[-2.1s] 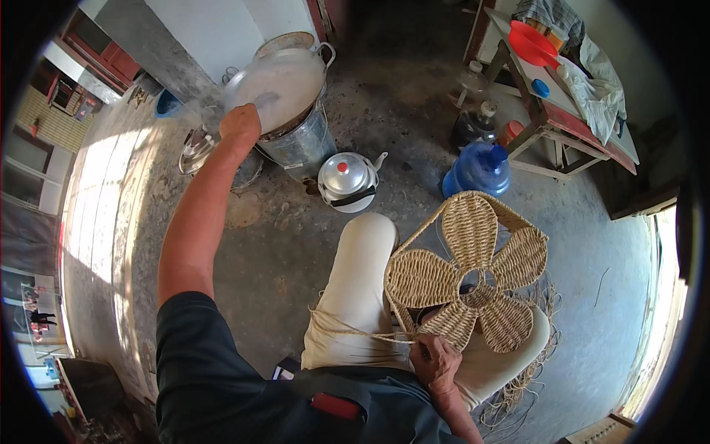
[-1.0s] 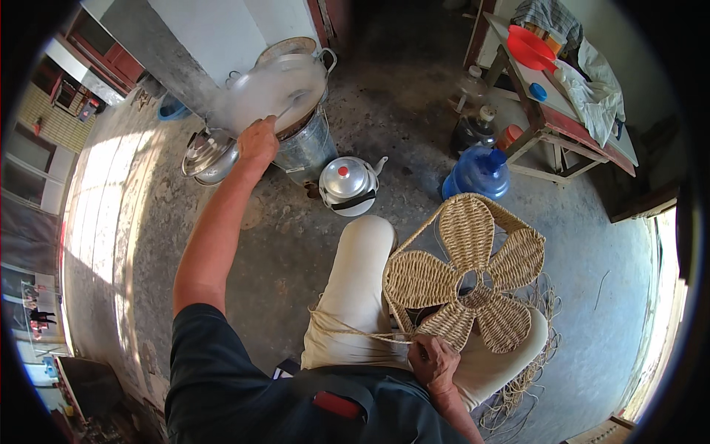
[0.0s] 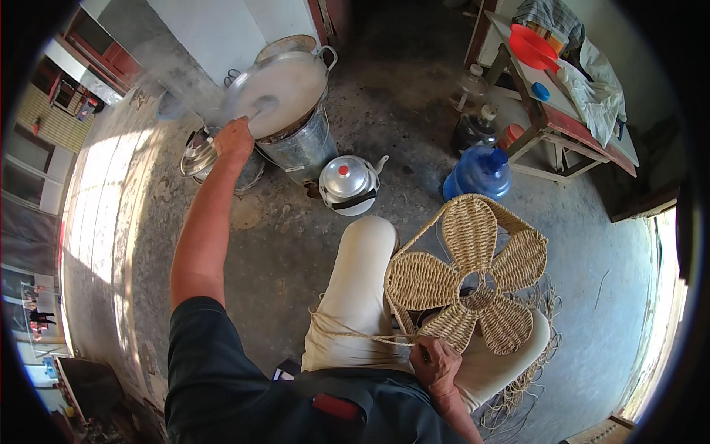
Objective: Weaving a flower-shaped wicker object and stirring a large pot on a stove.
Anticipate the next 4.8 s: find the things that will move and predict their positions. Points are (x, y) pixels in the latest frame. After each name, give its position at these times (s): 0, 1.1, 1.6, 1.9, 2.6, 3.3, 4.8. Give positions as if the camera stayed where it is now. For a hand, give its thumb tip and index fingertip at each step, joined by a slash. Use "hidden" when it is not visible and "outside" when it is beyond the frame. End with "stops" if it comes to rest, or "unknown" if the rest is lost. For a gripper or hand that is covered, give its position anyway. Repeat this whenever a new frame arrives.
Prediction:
metal ladle: (256, 112) (260, 119) (286, 112) (281, 105) (253, 99) (269, 125) (211, 110)
left hand: (242, 131)/(247, 123) (240, 124)/(246, 122) (263, 125)/(267, 124) (268, 121)/(272, 115) (246, 116)/(248, 113) (253, 131)/(258, 132) (210, 142)/(211, 142)

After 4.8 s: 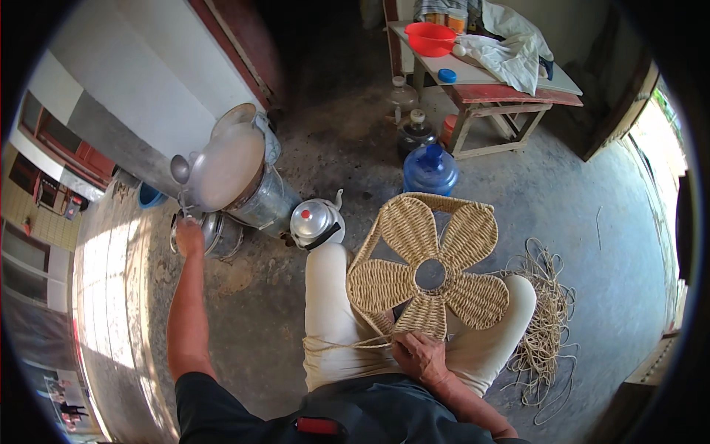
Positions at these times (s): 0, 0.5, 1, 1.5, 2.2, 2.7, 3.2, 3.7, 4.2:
metal ladle: (182, 191) (369, 39) hidden hidden hidden hidden hidden hidden hidden
strand of weaving cord: (344, 345) (349, 346) (358, 352) (360, 345) (342, 337) (358, 335) (348, 327) (341, 337) (332, 338)
left hand: (188, 218)/(189, 218) (350, 58)/(356, 65) (427, 25)/(429, 35) (353, 308)/(351, 306) (389, 346)/(400, 336) (397, 356)/(408, 337) (404, 347)/(406, 336) (394, 344)/(394, 335) (391, 340)/(393, 336)
right hand: (398, 343)/(399, 340) (393, 351)/(396, 344) (392, 362)/(395, 346) (412, 347)/(414, 340) (432, 340)/(438, 340) (425, 334)/(431, 329) (427, 342)/(426, 331) (419, 336)/(419, 328) (417, 336)/(425, 321)

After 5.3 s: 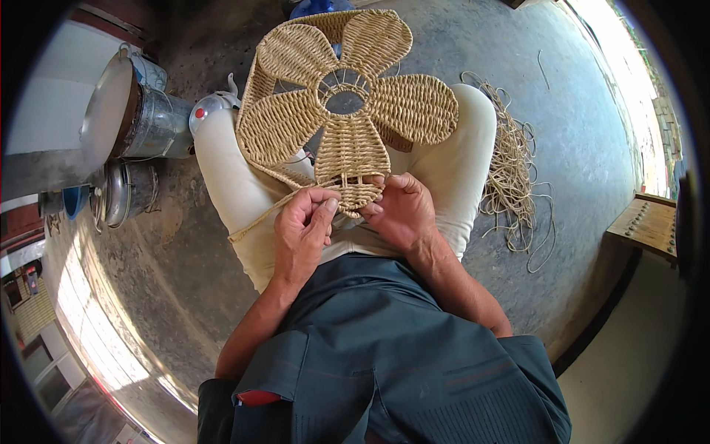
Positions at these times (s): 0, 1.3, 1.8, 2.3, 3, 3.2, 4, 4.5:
strand of weaving cord: (261, 218) (501, 219) (432, 194) (433, 191) (429, 181) (453, 195) (504, 219) (427, 197)
left hand: (334, 199)/(337, 197) (394, 186)/(392, 180) (365, 175)/(357, 177) (345, 174)/(343, 171) (375, 184)/(372, 174) (397, 192)/(397, 182) (397, 174)/(389, 173) (369, 172)/(361, 176)
right hand: (391, 174)/(379, 171) (611, 274)/(610, 279) (433, 219)/(425, 204) (372, 173)/(376, 160) (421, 212)/(418, 194) (515, 225)/(517, 216) (599, 289)/(600, 288) (463, 231)/(462, 216)

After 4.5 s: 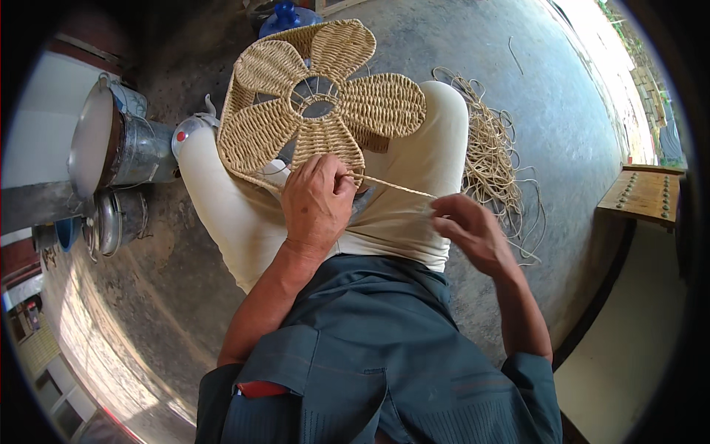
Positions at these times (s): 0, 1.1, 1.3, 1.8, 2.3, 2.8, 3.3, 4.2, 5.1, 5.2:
strand of weaving cord: (405, 189) (421, 181) (420, 181) (418, 178) (411, 176) (416, 180) (412, 184) (386, 178) stops
left hand: (346, 172)/(338, 177) (300, 171)/(301, 164) (303, 188)/(303, 181) (323, 187)/(321, 180) (331, 180)/(326, 178) (341, 186)/(337, 181) (316, 186)/(311, 179) (251, 162)/(247, 163) (298, 192)/(297, 180) (298, 192)/(298, 177)
right hand: (446, 218)/(444, 206) (355, 179)/(341, 181) (356, 179)/(342, 184) (355, 178)/(344, 182) (364, 178)/(352, 177) (365, 174)/(357, 163) (360, 196)/(371, 192) (313, 208)/(311, 185) (323, 202)/(318, 187) (326, 203)/(317, 186)

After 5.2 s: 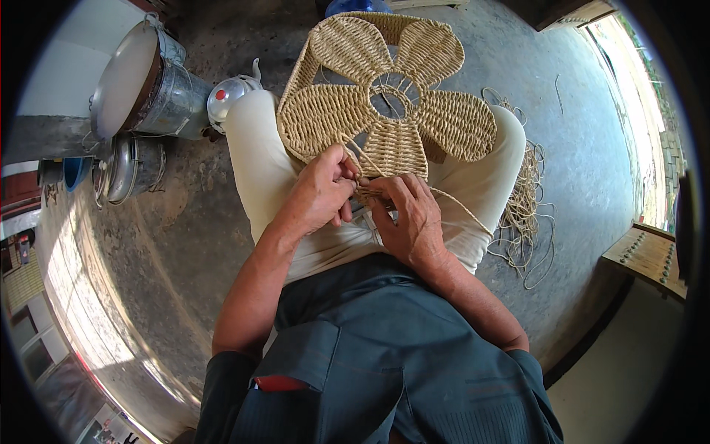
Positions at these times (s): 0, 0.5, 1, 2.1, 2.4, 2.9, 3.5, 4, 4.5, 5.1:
strand of weaving cord: (446, 195) (448, 199) (330, 175) (179, 231) (209, 186) (284, 165) (280, 151) (291, 166) (292, 171) (246, 220)
left hand: (350, 186)/(353, 171) (347, 187)/(343, 177) (290, 158)/(285, 157) (50, 273)/(55, 287) (85, 222)/(86, 220) (342, 202)/(362, 182) (333, 183)/(340, 157) (348, 190)/(358, 154) (352, 195)/(352, 154) (143, 224)/(148, 215)
right hand: (378, 204)/(374, 185) (378, 203)/(379, 188) (379, 207)/(379, 191) (333, 197)/(338, 192) (373, 178)/(381, 177) (379, 173)/(386, 169) (381, 184)/(380, 177) (380, 185)/(377, 176) (380, 189)/(378, 175) (345, 209)/(353, 200)

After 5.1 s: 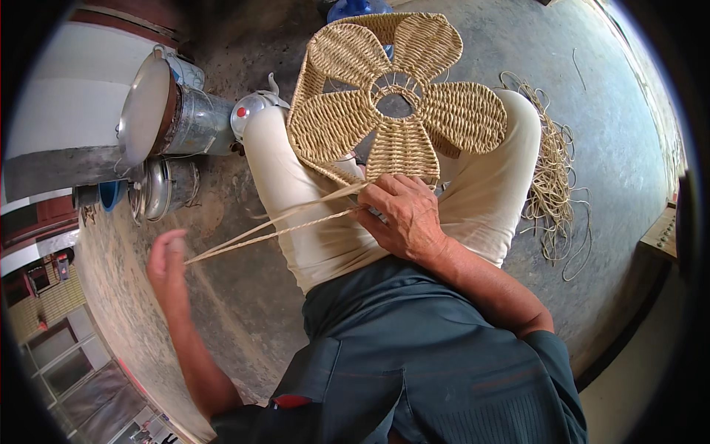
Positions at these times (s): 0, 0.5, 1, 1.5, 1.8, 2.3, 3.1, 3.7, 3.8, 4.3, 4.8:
strand of weaving cord: (272, 230) (223, 254) (287, 193) (294, 162) (310, 161) (289, 177) (288, 198) (281, 208) (280, 209) (276, 222) (254, 228)
left hand: (176, 240)/(181, 232) (106, 300)/(110, 305) (368, 202)/(377, 181) (373, 209)/(382, 187) (379, 204)/(381, 186) (368, 180)/(368, 145) (386, 183)/(392, 174) (414, 193)/(413, 185) (417, 199)/(415, 189) (409, 203)/(420, 149) (369, 172)/(370, 147)
right hand: (361, 213)/(367, 203) (382, 180)/(391, 191) (413, 155)/(406, 183) (396, 165)/(402, 167) (434, 191)/(439, 169) (402, 185)/(392, 172) (400, 191)/(391, 169) (413, 190)/(407, 172) (414, 190)/(414, 168) (421, 193)/(430, 175) (405, 190)/(412, 180)

